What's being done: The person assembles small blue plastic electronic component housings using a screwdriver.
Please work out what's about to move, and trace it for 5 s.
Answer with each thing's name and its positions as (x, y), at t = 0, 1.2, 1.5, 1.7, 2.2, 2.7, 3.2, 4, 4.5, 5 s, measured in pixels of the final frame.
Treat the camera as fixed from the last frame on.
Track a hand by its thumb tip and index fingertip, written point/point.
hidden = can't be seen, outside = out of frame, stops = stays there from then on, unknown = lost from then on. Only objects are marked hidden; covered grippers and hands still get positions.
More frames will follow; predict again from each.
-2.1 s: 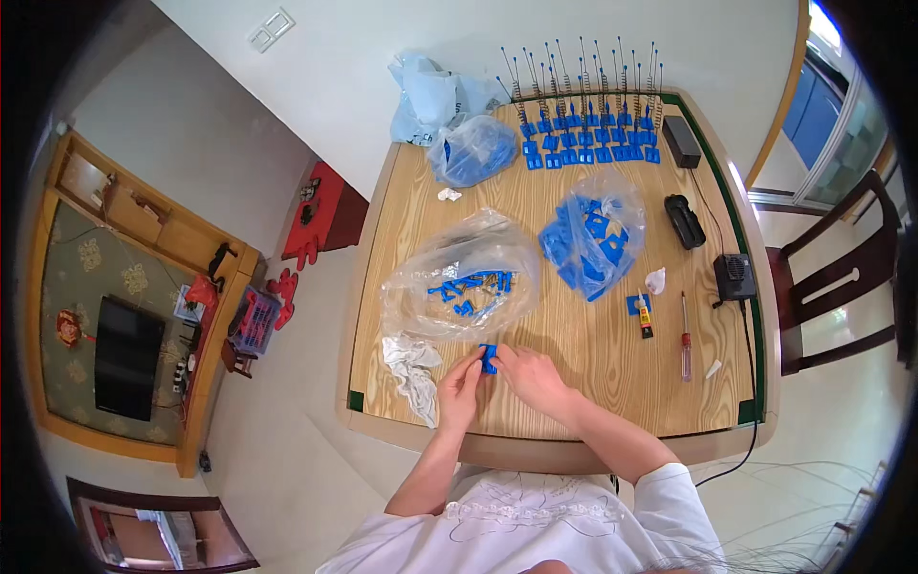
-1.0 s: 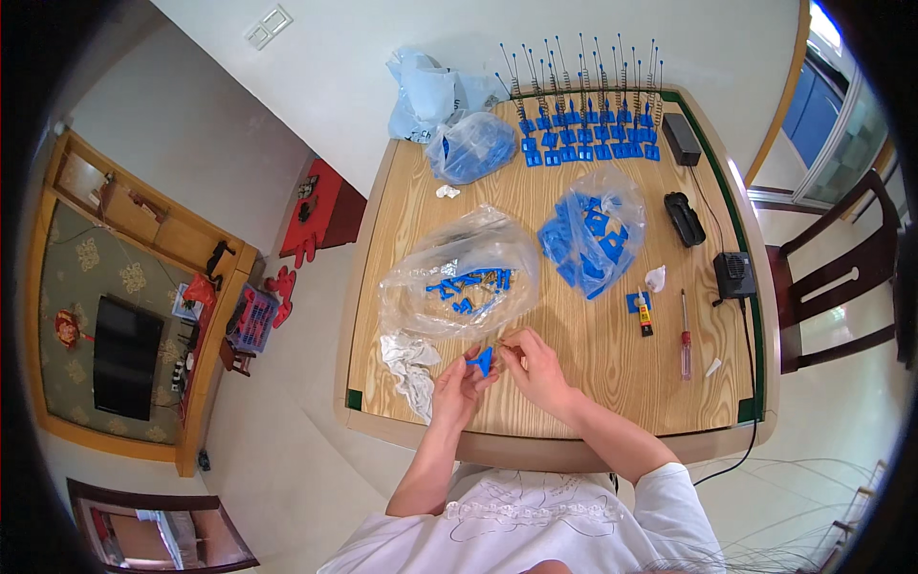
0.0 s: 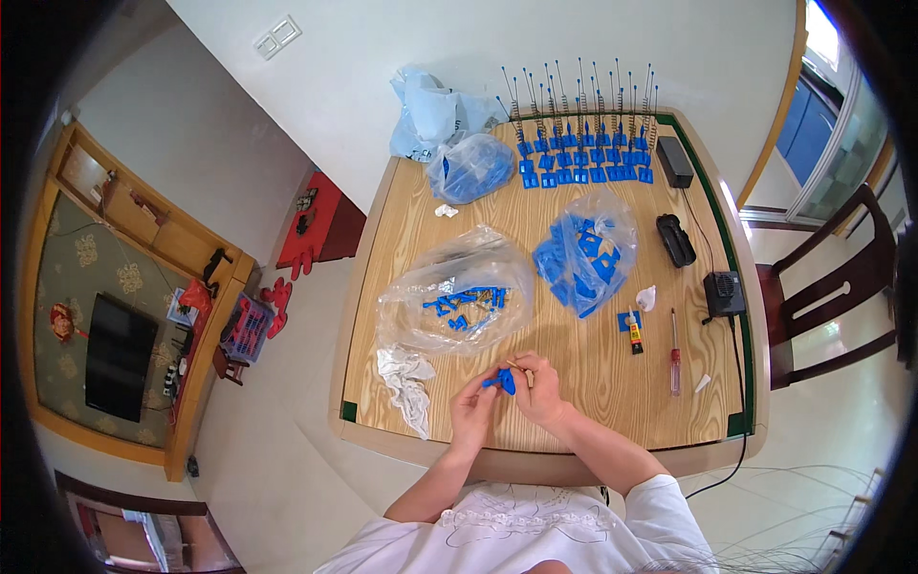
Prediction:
blue plastic housing: (503, 380) (492, 389) (493, 389) (492, 388) (490, 388) (473, 375) (478, 374) (480, 386) (496, 390) (489, 396)
left hand: (492, 386)/(493, 367) (482, 384)/(486, 374) (481, 384)/(486, 375) (481, 384)/(486, 377) (478, 383)/(483, 375) (460, 378)/(463, 365) (468, 383)/(467, 369) (470, 392)/(471, 379) (494, 397)/(488, 379) (470, 384)/(478, 377)
right hand: (509, 368)/(519, 360) (493, 385)/(495, 369) (493, 386)/(495, 370) unknown

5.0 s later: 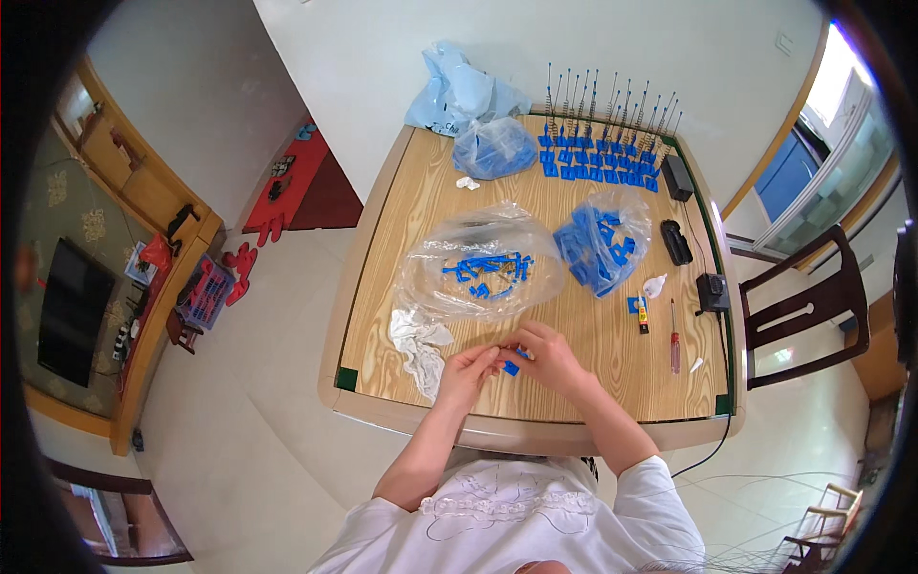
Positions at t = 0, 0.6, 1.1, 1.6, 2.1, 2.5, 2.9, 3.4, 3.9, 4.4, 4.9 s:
blue plastic housing: (512, 363) (513, 360) (507, 369) (502, 374) (498, 377) (498, 376) (503, 364) (501, 345) (492, 342) (487, 339) (484, 341)
red-handled screwdriver: (674, 340) (674, 340) (674, 340) (674, 340) (674, 340) (674, 340) (674, 340) (675, 337) (653, 347) (541, 364) (692, 370)
small white nozzle cap: (696, 364) (696, 364) (696, 364) (696, 364) (696, 364) (696, 364) (696, 364) (696, 364) (696, 364) (696, 364) (660, 372)
left hand: (491, 351)/(497, 345) (498, 355)/(495, 351) (502, 358)/(499, 353) (484, 367)/(483, 362) (488, 373)/(486, 367) (487, 374)/(486, 368) (502, 374)/(497, 357) (500, 356)/(492, 342) (493, 352)/(483, 341) stops
right hand: (507, 356)/(508, 344) (518, 371)/(519, 348) (524, 368)/(515, 348) (517, 379)/(501, 360) (510, 380)/(504, 365) (509, 381)/(504, 365) (515, 371)/(511, 355) (675, 333)/(687, 319) (654, 343)/(655, 333) (555, 376)/(558, 363) (689, 362)/(701, 357)

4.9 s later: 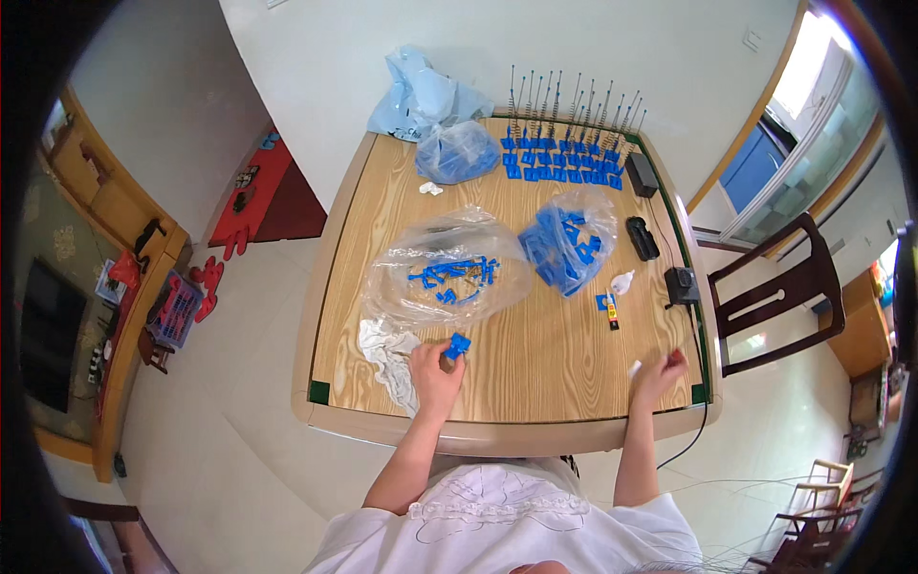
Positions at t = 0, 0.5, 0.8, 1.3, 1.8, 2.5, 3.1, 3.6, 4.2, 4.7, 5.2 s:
red-handled screwdriver: (668, 364) (608, 340) (600, 315) (528, 363) (515, 365) (510, 365) stops
small white nozzle cap: (635, 367) (593, 333) (597, 324) (603, 312) stops
right hand: (665, 356)/(677, 350) (595, 338)/(599, 331) (592, 309)/(598, 302) (538, 376)/(541, 362) (527, 377)/(530, 364) (522, 376)/(528, 360) (522, 381)/(528, 368) (524, 379)/(529, 364) stops

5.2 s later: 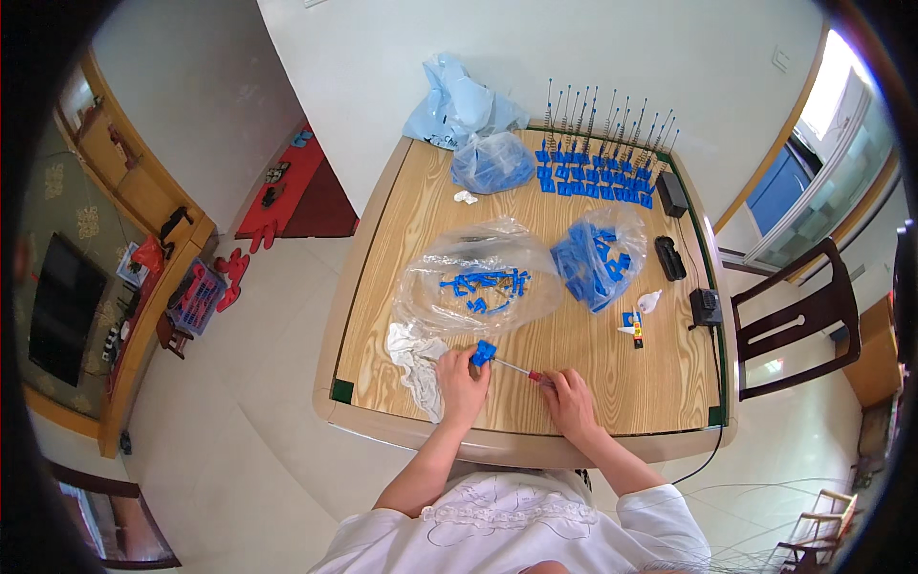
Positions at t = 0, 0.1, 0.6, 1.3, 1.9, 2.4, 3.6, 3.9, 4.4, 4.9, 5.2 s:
right hand: (547, 388)/(551, 373) (547, 388)/(551, 373) (546, 389)/(550, 372) (550, 390)/(548, 375) (543, 395)/(532, 369) (545, 406)/(527, 372) stops

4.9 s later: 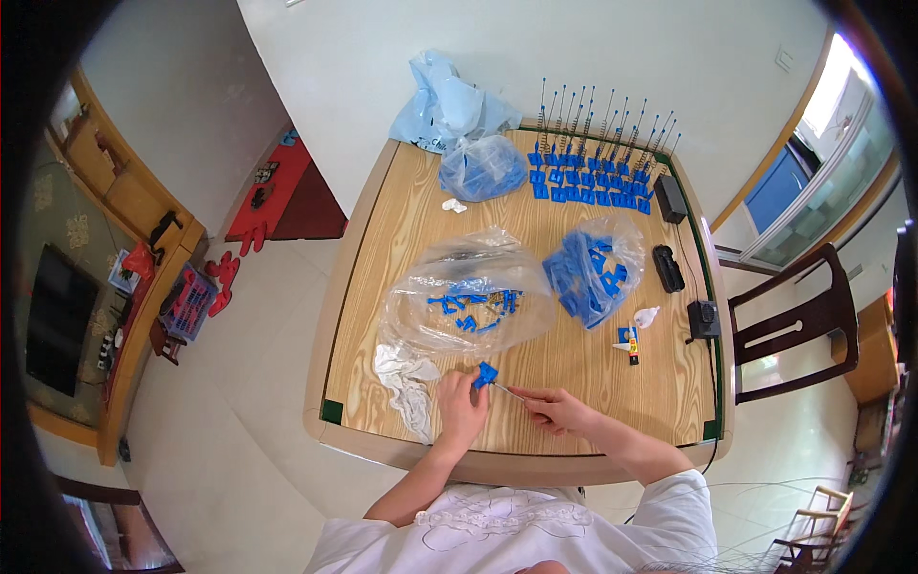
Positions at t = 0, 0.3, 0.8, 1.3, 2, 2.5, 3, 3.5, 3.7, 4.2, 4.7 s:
blue plastic housing: (486, 375) (485, 374) (486, 374) (486, 375) (486, 374) (486, 373) (496, 378) (503, 377) (510, 383) stops
red-handled screwdriver: (526, 399) (525, 398) (524, 399) (525, 395) (521, 397) (524, 400) (665, 331) (648, 356) (643, 358) (646, 374) (646, 374)
right hand: (525, 410)/(510, 392) (531, 415)/(511, 389) (527, 397)/(508, 389) (531, 411)/(508, 382) (522, 398)/(505, 385) (521, 396)/(504, 385) (659, 330)/(663, 325) (651, 361)/(659, 356) (627, 363)/(635, 351) (516, 386)/(517, 378) (517, 381)/(516, 372)

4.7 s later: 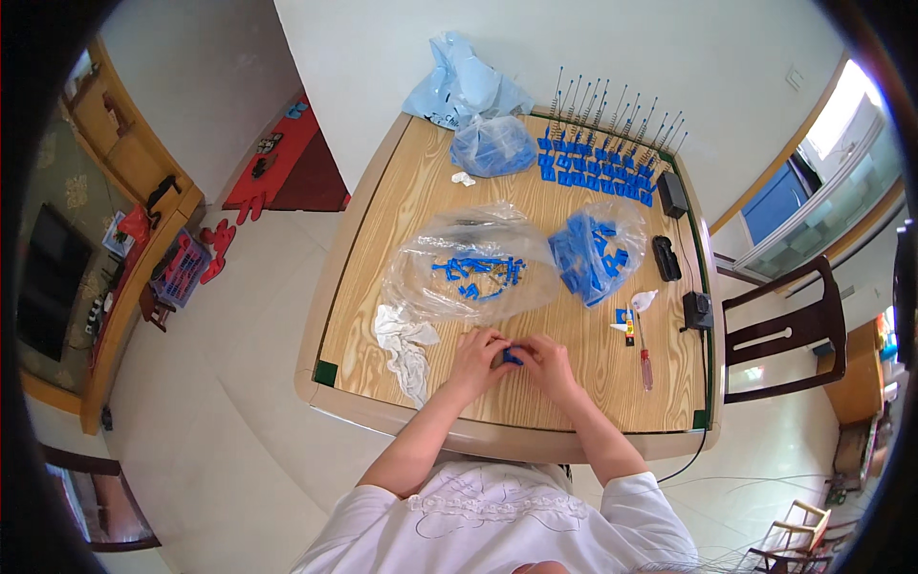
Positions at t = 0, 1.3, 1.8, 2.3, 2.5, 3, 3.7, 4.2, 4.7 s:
blue plastic housing: (511, 356) (500, 338) (499, 334) (497, 330) (491, 326) (487, 323) (487, 332) (486, 341) (490, 361)
red-handled screwdriver: (644, 354) (653, 358) (672, 350) (572, 358) (546, 372) (538, 375) (534, 381) (530, 390) (538, 388)
left hand: (513, 367)/(509, 345) (504, 350)/(493, 330) (492, 346)/(492, 330) (484, 343)/(490, 327) (485, 342)/(485, 321) (484, 338)/(476, 322) (485, 347)/(474, 335) (485, 357)/(475, 345) (478, 377)/(478, 337)
right hand: (517, 352)/(517, 343) (652, 357)/(659, 357) (669, 354)/(669, 353) (570, 372)/(574, 355) (549, 383)/(549, 365) (539, 386)/(537, 368) (536, 394)/(540, 378) (534, 402)/(528, 377) (539, 393)/(527, 379)

